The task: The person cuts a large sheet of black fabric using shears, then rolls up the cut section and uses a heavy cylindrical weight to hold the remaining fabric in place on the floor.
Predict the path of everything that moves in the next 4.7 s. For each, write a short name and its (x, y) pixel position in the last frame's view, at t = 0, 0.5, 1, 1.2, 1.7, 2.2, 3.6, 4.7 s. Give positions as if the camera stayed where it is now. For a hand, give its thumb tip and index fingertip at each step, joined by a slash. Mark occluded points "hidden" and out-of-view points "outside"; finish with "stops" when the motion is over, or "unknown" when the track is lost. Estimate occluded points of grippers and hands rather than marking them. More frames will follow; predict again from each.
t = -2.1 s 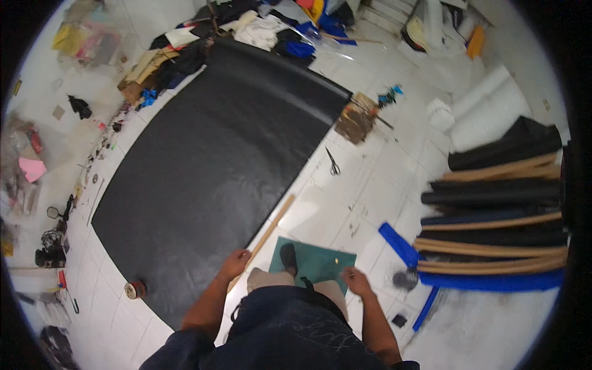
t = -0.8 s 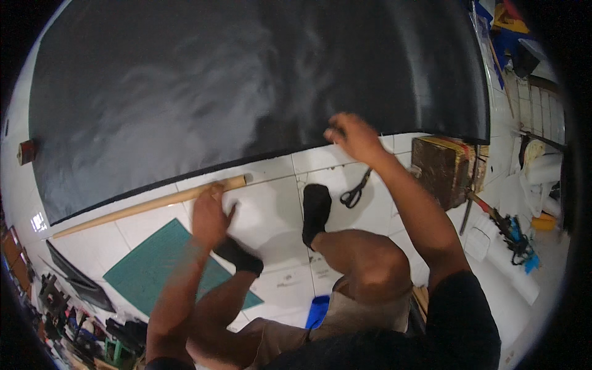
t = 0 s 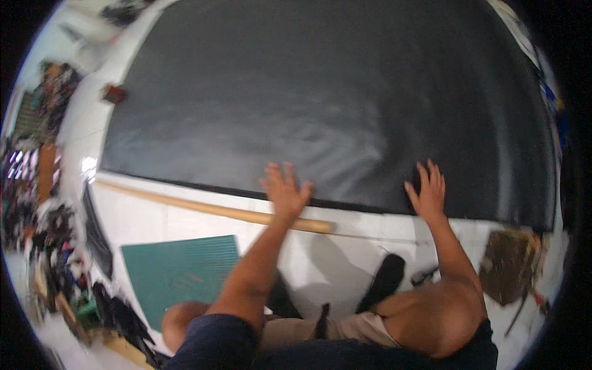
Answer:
long cardboard tube: (208, 209) (208, 209) (213, 170) (230, 135) (286, 106) (425, 81) (218, 215) (214, 223)
black-handled shears: (424, 276) hidden hidden hidden hidden hidden hidden (442, 251)
left hand: (312, 183)/(289, 162) (246, 180)/(226, 180) (255, 178)/(246, 184) (278, 160)/(270, 162) (268, 174)/(242, 165) (270, 174)/(244, 164) (219, 210)/(198, 216) (362, 218)/(365, 206)
right hand: (410, 187)/(422, 166) (366, 221)/(368, 200) (328, 221)/(327, 191) (349, 195)/(348, 172) (375, 163)/(375, 145) (442, 167)/(449, 159) (369, 195)/(373, 173) (412, 280)/(419, 280)

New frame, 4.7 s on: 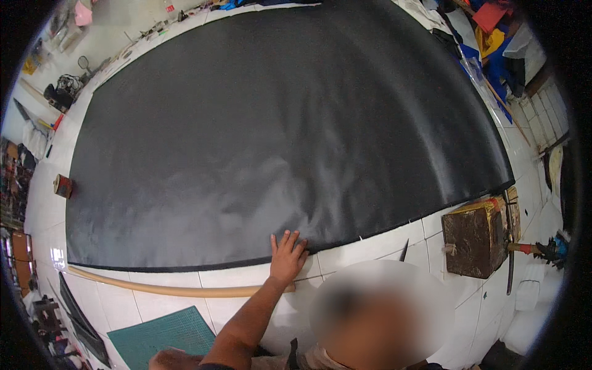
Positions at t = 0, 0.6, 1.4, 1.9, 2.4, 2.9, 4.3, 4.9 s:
black-handled shears: (404, 252) (339, 281) (322, 280) (321, 273) (316, 255) (320, 259) (306, 208) (303, 178)
black fabric sheet on a roll: (278, 134) (294, 165) (306, 163) (305, 159) (301, 154) (291, 135) stops
left hand: (306, 253)/(304, 242) (306, 249)/(307, 246) (309, 252)/(307, 246) (309, 252)/(309, 248) (306, 263)/(307, 249) (300, 247)/(288, 226) (298, 251)/(286, 229) (299, 254)/(287, 232)
right hand: (383, 290)/(392, 286) (337, 334)/(343, 329) (322, 309)/(328, 312) (314, 288)/(320, 296) (310, 272)/(317, 284) (317, 275)/(322, 283) (301, 218)/(307, 235) (298, 190)/(304, 205)

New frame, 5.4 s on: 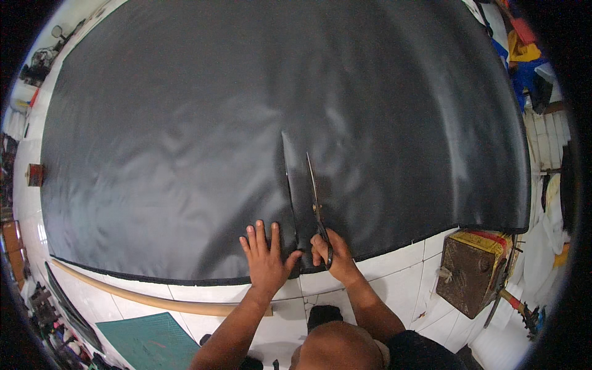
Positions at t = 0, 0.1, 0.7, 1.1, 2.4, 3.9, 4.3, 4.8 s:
black-handled shears: (317, 209) (314, 201) (291, 176) (289, 170) (269, 63) (268, 67) (263, 30) (260, 4)
left hand: (296, 251)/(275, 224) (290, 250)/(273, 225) (281, 252)/(271, 230) (291, 254)/(274, 230) (302, 257)/(277, 231) (252, 123)/(233, 106) (252, 127)/(233, 110) (255, 131)/(235, 113)
right hand: (314, 236)/(315, 246) (310, 229)/(311, 241) (286, 197)/(292, 216) (279, 185)/(287, 205) (257, 68)/(266, 89) (260, 77)/(269, 94) (254, 36)/(262, 52) (251, 8)/(258, 25)

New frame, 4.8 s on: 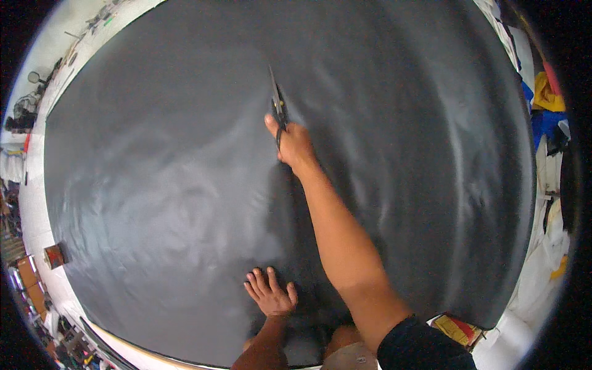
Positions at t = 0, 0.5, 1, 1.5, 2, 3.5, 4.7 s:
black-handled shears: (278, 106) (283, 80) (276, 81) (260, 32) outside outside (404, 339)
left hand: (290, 282)/(269, 268) (252, 177)/(236, 172) (249, 99)/(225, 85) (252, 114)/(229, 96) (255, 120)/(231, 104) (253, 134)/(229, 116) (229, 334)/(220, 322)
right hand: (267, 120)/(278, 143) (268, 104)/(279, 125) (275, 109)/(281, 130) (259, 66)/(267, 87) (247, 25)/(257, 42) (292, 46)/(293, 56) (371, 300)/(380, 292)

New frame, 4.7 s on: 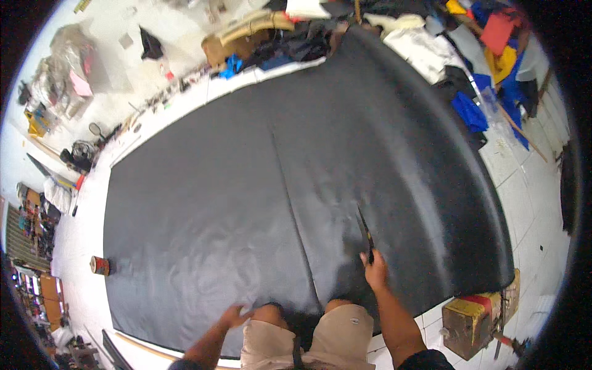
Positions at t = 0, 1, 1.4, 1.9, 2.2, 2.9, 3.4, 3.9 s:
black-handled shears: (368, 236) (406, 349) (411, 357) (402, 363) stops
black fabric sheet on a roll: (361, 185) (361, 185) (361, 185) (409, 180) (402, 156) (377, 88) (270, 41) (205, 63)
left hand: (250, 313)/(244, 306) (250, 353)/(242, 344) (258, 369)/(249, 362) outside outside (415, 367)/(412, 308) outside outside
right hand: (363, 256)/(372, 252) (391, 357)/(394, 358) (372, 324)/(380, 315) (421, 286)/(420, 289) (465, 288)/(454, 292) (408, 230)/(417, 220) (173, 218)/(198, 203) (143, 236)/(153, 229)

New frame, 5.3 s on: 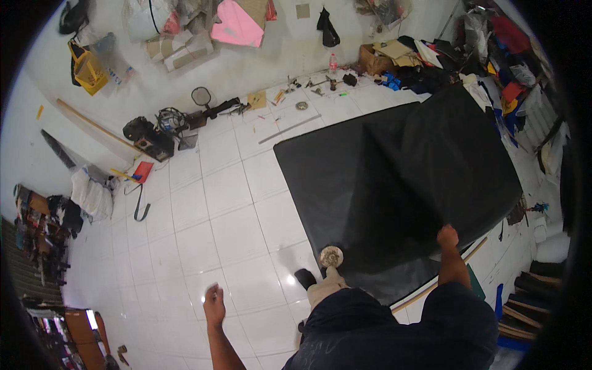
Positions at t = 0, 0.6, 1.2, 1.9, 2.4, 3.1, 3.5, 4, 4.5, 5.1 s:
rusty cylindrical can weight: (331, 257) (331, 257) (331, 257) (331, 257) (331, 257) (331, 257) (331, 257) (323, 258) (285, 263) (275, 253)
black fabric sheet on a roll: (444, 171) (418, 187) (417, 211) (375, 237) (385, 225) (376, 208) (381, 217) (379, 221) (374, 231) (375, 235)
left hand: (223, 292)/(220, 288) (167, 243)/(168, 247) (241, 228)/(243, 226) (320, 215)/(332, 210) (318, 200)/(320, 199) (299, 195)/(304, 191) (298, 200)/(298, 193) (307, 199)/(305, 203) (304, 202)/(303, 203) (298, 188)/(298, 190)
right hand: (444, 230)/(447, 231) (378, 284)/(381, 284) (311, 323)/(317, 322) (347, 304)/(356, 299) (353, 304)/(360, 302) (348, 304)/(355, 301) (332, 265)/(342, 265) (318, 259)/(325, 255) (287, 264)/(294, 260) (352, 318)/(344, 320)

